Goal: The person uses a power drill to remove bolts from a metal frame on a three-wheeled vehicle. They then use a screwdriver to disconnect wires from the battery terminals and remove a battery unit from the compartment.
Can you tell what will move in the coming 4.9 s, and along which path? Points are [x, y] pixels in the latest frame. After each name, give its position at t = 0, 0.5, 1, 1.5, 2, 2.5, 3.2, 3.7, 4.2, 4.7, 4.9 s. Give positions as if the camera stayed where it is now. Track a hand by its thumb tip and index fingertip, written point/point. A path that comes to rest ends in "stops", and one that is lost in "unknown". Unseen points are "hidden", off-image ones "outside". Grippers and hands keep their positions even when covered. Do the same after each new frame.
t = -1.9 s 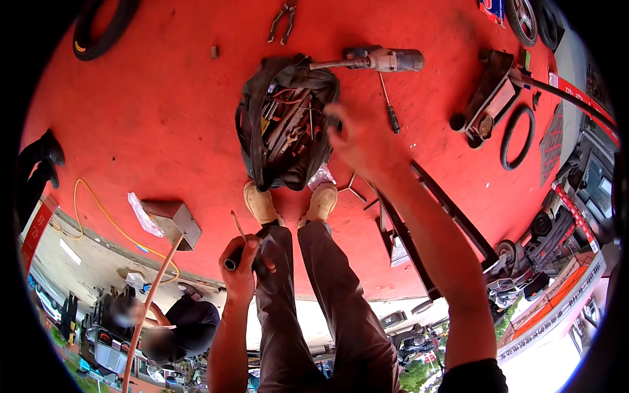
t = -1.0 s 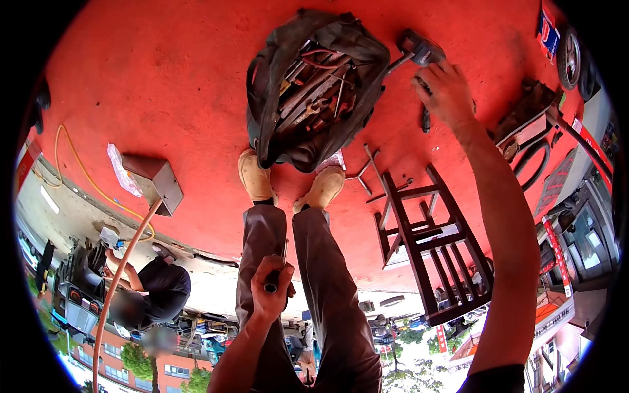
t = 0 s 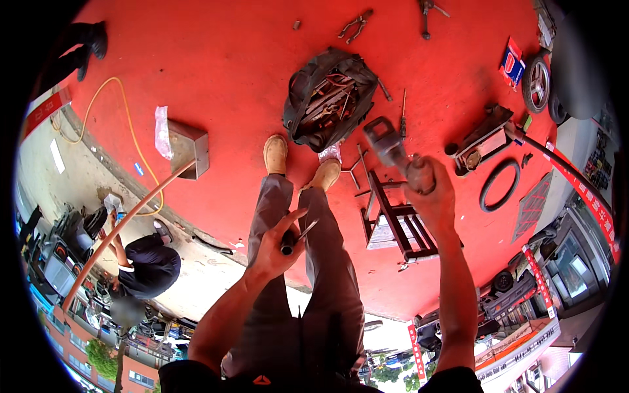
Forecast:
cordless impact wrench: [405, 162] outside outside [235, 389] [192, 364] [156, 366] [113, 345] [88, 324] [61, 299] [45, 281] [41, 276]
long black socket: [288, 244] [277, 361] outside [247, 387] [223, 378] [173, 365] [123, 338] [92, 320] [64, 299] [45, 278] [41, 271]
black and yellow screwdriver: [303, 234] [282, 369] outside outside [224, 380] [174, 368] [124, 339] [94, 318] [75, 302] [74, 288] [59, 282]
left hand: [300, 242]/[303, 211] [287, 361]/[259, 345] outside/[274, 391] [252, 392]/[248, 385] [223, 376]/[221, 377] [172, 365]/[174, 365] [123, 340]/[123, 338] [92, 317]/[92, 316] [72, 300]/[73, 298] [74, 285]/[74, 285] [56, 279]/[57, 279]
right hand: [407, 184]/[423, 159] [289, 387]/[263, 391] outside [248, 391]/[245, 385] [197, 362]/[193, 358] [159, 363]/[158, 360] [116, 344]/[115, 342] [90, 322]/[87, 320] [63, 298]/[63, 296] [46, 280]/[45, 277] [42, 274]/[42, 272]

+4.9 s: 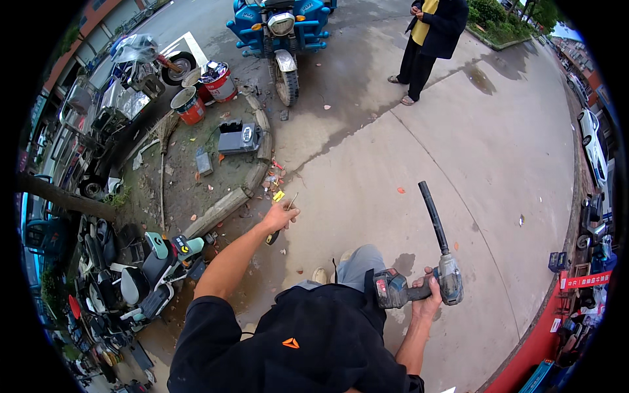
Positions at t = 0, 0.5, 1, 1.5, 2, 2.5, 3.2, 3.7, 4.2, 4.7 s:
cordless impact wrench: [442, 282] [417, 78] [396, 21] outside outside outside outside outside stops
long black socket: [433, 217] [393, 52] [379, 11] outside outside outside outside outside stops
black and yellow screwdriver: [280, 223] [255, 189] [326, 37] [335, 0] outside outside stops
left hand: [297, 210]/[294, 214] [264, 176]/[264, 183] [333, 32]/[331, 37] outside outside outside outside outside stops
right hand: [432, 279]/[433, 269] [410, 75]/[409, 77] [391, 20]/[390, 23] outside outside outside outside outside stops

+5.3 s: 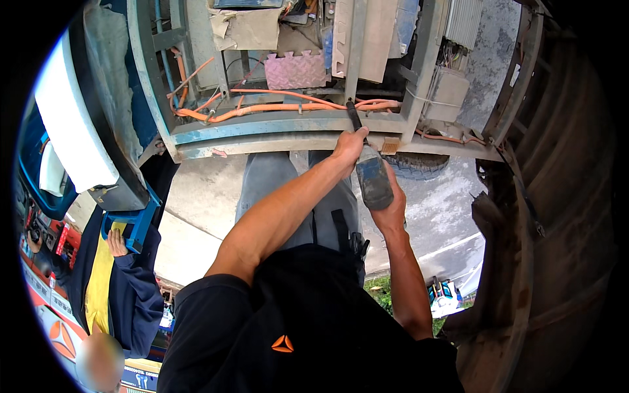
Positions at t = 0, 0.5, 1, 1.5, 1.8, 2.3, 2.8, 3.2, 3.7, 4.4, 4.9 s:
cordless impact wrench: [374, 180] [376, 175] [383, 185] [380, 183] [377, 184] [380, 187] [381, 189] [381, 192] [378, 199] [384, 201] [384, 217]
long black socket: [356, 121] [356, 119] [364, 127] [360, 125] [358, 125] [362, 127] [361, 129] [362, 134] [361, 138] [362, 140] [363, 149]
left hand: [365, 126]/[372, 138] [362, 121]/[371, 135] [362, 118]/[353, 119] [346, 115]/[353, 108] [343, 115]/[351, 108] [346, 119]/[352, 110] [348, 117]/[352, 111] [356, 111]/[352, 111] stops
right hand: [366, 186]/[382, 159] [374, 180]/[384, 148] [375, 191]/[391, 163] [370, 190]/[386, 160] [370, 193]/[384, 163] [370, 196]/[385, 168] [369, 198]/[385, 170] [369, 200]/[385, 172] [366, 206]/[383, 178] [372, 206]/[385, 180] [373, 218]/[387, 190]

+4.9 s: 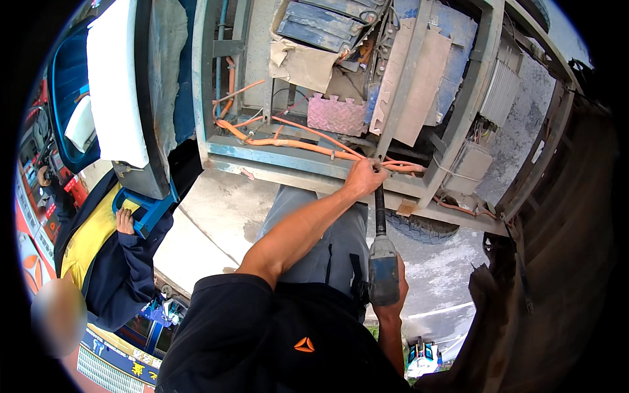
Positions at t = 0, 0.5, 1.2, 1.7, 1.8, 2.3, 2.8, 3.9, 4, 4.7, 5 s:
cordless impact wrench: [383, 272] [280, 203] [239, 100] [236, 105] [242, 110] [279, 149] [422, 212] [454, 225] [459, 220] [518, 82] [531, 73]
long black socket: [379, 206] [257, 130] [250, 70] [243, 77] [245, 78] [258, 77] [394, 125] [448, 152] [451, 144] [462, 15] [466, 11]
left hand: [382, 170]/[379, 169] [254, 96]/[260, 99] [254, 61]/[263, 61] [246, 70]/[253, 72] [250, 72]/[257, 75] [261, 68]/[271, 76] [365, 111]/[367, 121] [369, 152]/[365, 148] [372, 152]/[367, 147] [475, 44]/[476, 19] [481, 37]/[480, 10]
right hand: [374, 270]/[392, 249] [276, 215]/[287, 164] [250, 113]/[247, 76] [240, 117]/[244, 83] [241, 122]/[249, 88] [264, 151]/[287, 120] [404, 215]/[391, 202] [444, 223]/[440, 201] [448, 218]/[442, 197] [495, 79]/[479, 74] [504, 72]/[498, 69]

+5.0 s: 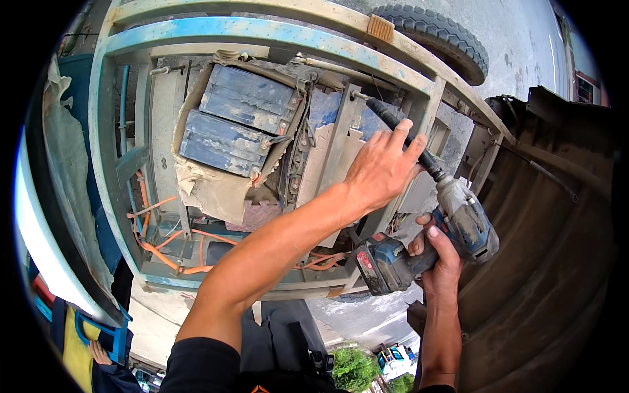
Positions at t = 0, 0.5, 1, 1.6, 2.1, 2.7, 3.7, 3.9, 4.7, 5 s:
cordless impact wrench: [462, 224] [479, 221] [478, 185] [466, 176] [480, 182] [483, 191] [485, 206] [503, 255] [175, 242] [157, 227]
long black socket: [404, 138] [405, 134] [389, 114] [380, 108] [389, 112] [397, 119] [407, 129] [427, 158] [157, 186] [148, 178]
left hand: [414, 168]/[422, 135] [418, 164]/[423, 130] [402, 140]/[405, 107] [403, 140]/[393, 95] [352, 105]/[350, 90] [360, 102]/[363, 93] [376, 115]/[369, 101] [377, 121]/[370, 108] [172, 165]/[165, 156] [164, 165]/[157, 156]
right hand: [433, 230]/[427, 214] [445, 232]/[445, 213] [443, 204]/[442, 185] [444, 194]/[451, 155] [450, 214]/[454, 182] [455, 213]/[453, 202] [444, 213]/[445, 190] [434, 236]/[435, 216] [175, 255]/[174, 217] [162, 239]/[160, 203]

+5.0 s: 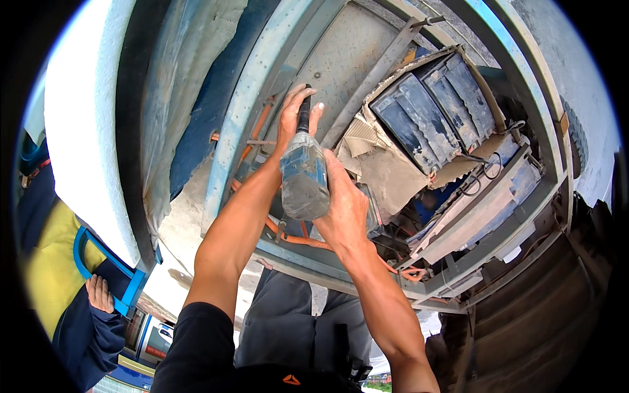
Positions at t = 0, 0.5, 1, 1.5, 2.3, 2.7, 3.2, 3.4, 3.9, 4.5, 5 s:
cordless impact wrench: [305, 178] [290, 163] [282, 234] [313, 243] [324, 249] [321, 250] [352, 251] [371, 250] [345, 155] [106, 75] [75, 76]
long black socket: [305, 111] [309, 107] [289, 97] [290, 100] [287, 109] [284, 110] [295, 102] [302, 99] [205, 232] [83, 206] [86, 147]
left hand: [321, 106]/[313, 92] [316, 124]/[316, 115] [299, 105]/[301, 100] [285, 104]/[288, 95] [264, 119]/[272, 120] [270, 121]/[273, 122] [289, 127]/[281, 118] [295, 128]/[285, 117] [204, 276]/[207, 264] [74, 235]/[92, 224] [76, 183]/[80, 178]
right hand: [303, 196]/[326, 151] [301, 190]/[320, 142] [290, 255]/[319, 203] [307, 265]/[341, 219] [319, 267]/[351, 225] [318, 268]/[350, 225] [330, 269]/[355, 234] [344, 268]/[352, 250] [269, 257]/[263, 145] [72, 99]/[42, 115] [301, 301]/[297, 289]

